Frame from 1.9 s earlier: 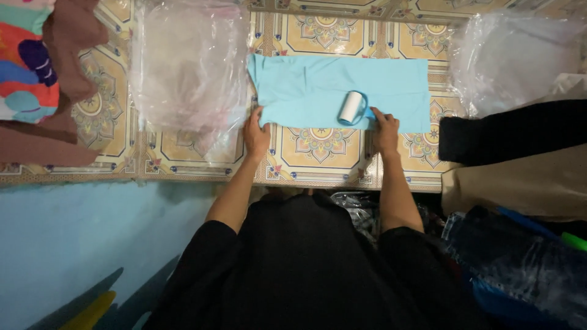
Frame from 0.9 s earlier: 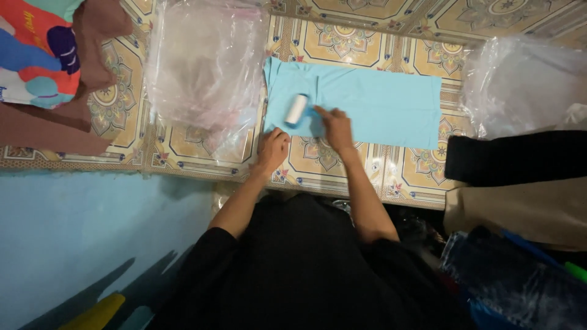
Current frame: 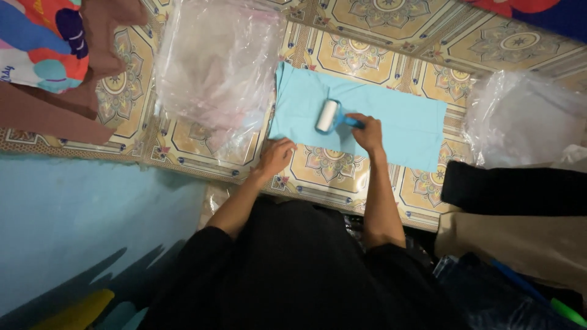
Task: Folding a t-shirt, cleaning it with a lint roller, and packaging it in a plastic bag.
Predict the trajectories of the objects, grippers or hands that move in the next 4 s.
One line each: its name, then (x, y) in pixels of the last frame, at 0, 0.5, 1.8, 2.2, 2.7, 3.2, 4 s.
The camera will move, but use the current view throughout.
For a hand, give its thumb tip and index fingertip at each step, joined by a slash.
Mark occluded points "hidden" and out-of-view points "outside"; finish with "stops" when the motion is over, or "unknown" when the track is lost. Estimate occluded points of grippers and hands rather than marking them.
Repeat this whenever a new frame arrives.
light blue t-shirt: (360, 117) (360, 117) (360, 109) (351, 104) (348, 106) (343, 107) (341, 104)
lint roller with blue handle: (335, 117) (298, 118) (358, 167) stops
left hand: (290, 146)/(297, 149) (295, 158)/(299, 160) (320, 126)/(325, 113) (333, 131)/(341, 123) (357, 137)/(360, 127) (382, 144)/(382, 139) (352, 135)/(354, 129)
right hand: (355, 130)/(346, 116) (313, 126)/(309, 118) (429, 129)/(433, 125) (401, 120)/(417, 107) (392, 114)/(409, 100) (395, 116)/(389, 106) (374, 142)/(369, 138)

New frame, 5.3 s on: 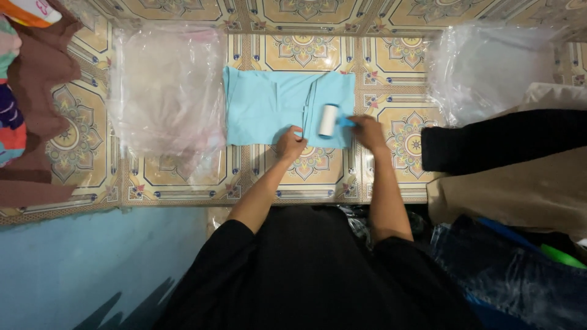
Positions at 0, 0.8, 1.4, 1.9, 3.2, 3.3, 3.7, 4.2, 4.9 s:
light blue t-shirt: (289, 106) (289, 103) (298, 96) (294, 101) (289, 106) (291, 108) (291, 108) (327, 101) (314, 127)
lint roller with blue handle: (335, 121) (359, 110) (347, 78) (373, 99) (385, 139) stops
left hand: (306, 140)/(302, 132) (333, 87)/(326, 85) (313, 77)/(312, 72) (313, 135)/(320, 134) (278, 134)/(272, 122) (274, 130)/(267, 118) (267, 111)/(259, 103) (344, 134)/(349, 119) (326, 167)/(322, 161)
right hand: (353, 128)/(348, 119) (378, 119)/(371, 108) (365, 82)/(358, 72) (391, 105)/(386, 96) (331, 137)/(340, 125) (313, 130)/(322, 117) (297, 135)/(309, 118) (326, 133)/(331, 130) (351, 120)/(355, 116)

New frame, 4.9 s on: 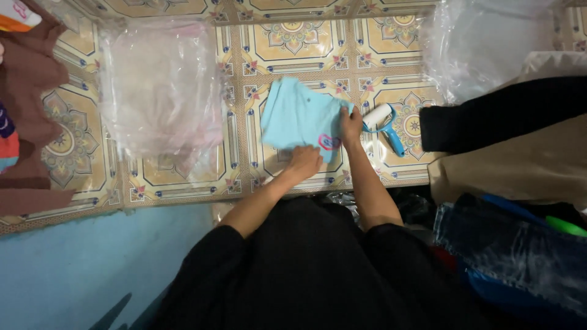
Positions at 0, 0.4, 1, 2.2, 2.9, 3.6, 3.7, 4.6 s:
light blue t-shirt: (306, 117) (305, 126) (298, 126) (301, 125) stops
lint roller with blue handle: (382, 125) (382, 125) (382, 125) (349, 117) (323, 95) (311, 96) (319, 106) (312, 142)
left hand: (321, 158)/(318, 152) (285, 120)/(274, 117) (259, 119)/(255, 121) (295, 118)/(299, 105) (299, 95)/(301, 89) (273, 104)/(270, 96) (277, 118)/(276, 111) (271, 142)/(270, 138)
right hand: (344, 108)/(348, 103) (334, 127)/(340, 127) (335, 117)/(345, 103) (340, 126)/(348, 128) (323, 108)/(330, 104) (313, 110)/(321, 101) (322, 125)/(330, 108) (316, 155)/(317, 142)

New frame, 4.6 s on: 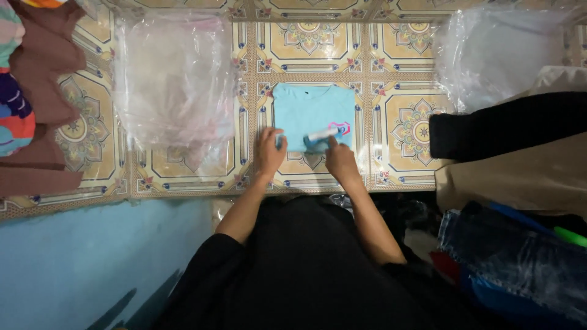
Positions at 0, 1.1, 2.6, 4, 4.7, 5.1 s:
light blue t-shirt: (314, 117) (314, 113) (302, 95) stops
lint roller with blue handle: (324, 138) (286, 92) (334, 88) (368, 118) stops
left hand: (283, 137)/(282, 132) (272, 148)/(277, 142) (306, 143)/(310, 125) (260, 144)/(264, 137) (166, 128)/(158, 115) (174, 129)/(167, 116)
right hand: (327, 152)/(329, 139) (285, 110)/(288, 93) (336, 108)/(341, 89) (293, 138)/(292, 121) (182, 120)/(168, 106) (176, 113)/(174, 114)

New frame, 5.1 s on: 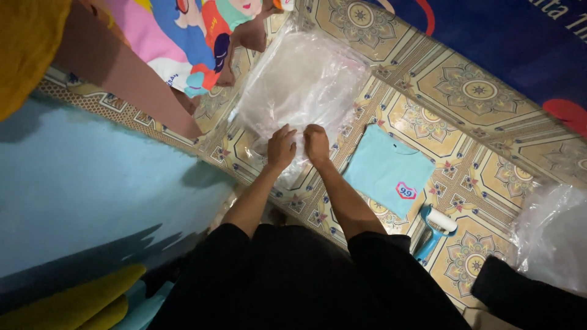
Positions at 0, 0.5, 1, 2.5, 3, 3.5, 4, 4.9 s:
light blue t-shirt: (389, 171) (389, 171) (389, 171) (373, 185) (399, 201) (391, 202) (405, 217) (406, 204)
clear plastic bag: (301, 96) (299, 92) (307, 116) (399, 208) (412, 206) (411, 213) stops
left hand: (294, 144)/(296, 130) (297, 134)/(299, 131) (314, 161)/(318, 148) (376, 226)/(384, 213) (385, 190)/(385, 186) (405, 205)/(409, 200) (399, 198)/(398, 197) (407, 195)/(408, 193)
right hand: (305, 133)/(303, 133) (309, 129)/(309, 120) (350, 149)/(347, 145) (419, 223)/(435, 211) (432, 242)/(449, 235) (388, 229)/(429, 216) (428, 238)/(421, 230) (432, 254)/(469, 237)

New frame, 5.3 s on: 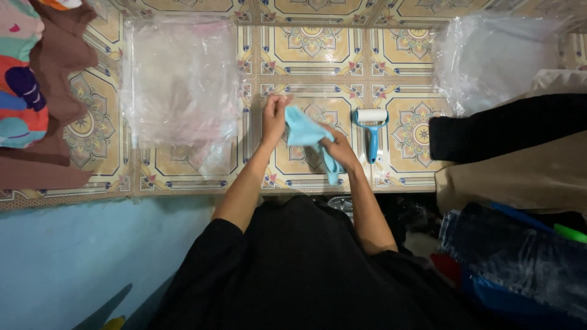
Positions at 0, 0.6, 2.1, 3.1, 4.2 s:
light blue t-shirt: (311, 136) (317, 123) (310, 96) (306, 101) (307, 106)
clear plastic bag: (305, 124) (301, 119) (303, 80) (306, 99) (306, 103)
left hand: (285, 97)/(288, 99) (302, 107)/(303, 108) (296, 115)/(296, 109) (303, 132)/(297, 130) (302, 159)/(303, 158)
right hand: (319, 141)/(313, 125) (313, 122)/(318, 111) (312, 100)/(323, 87) (305, 132)/(308, 116) (307, 138)/(305, 121)

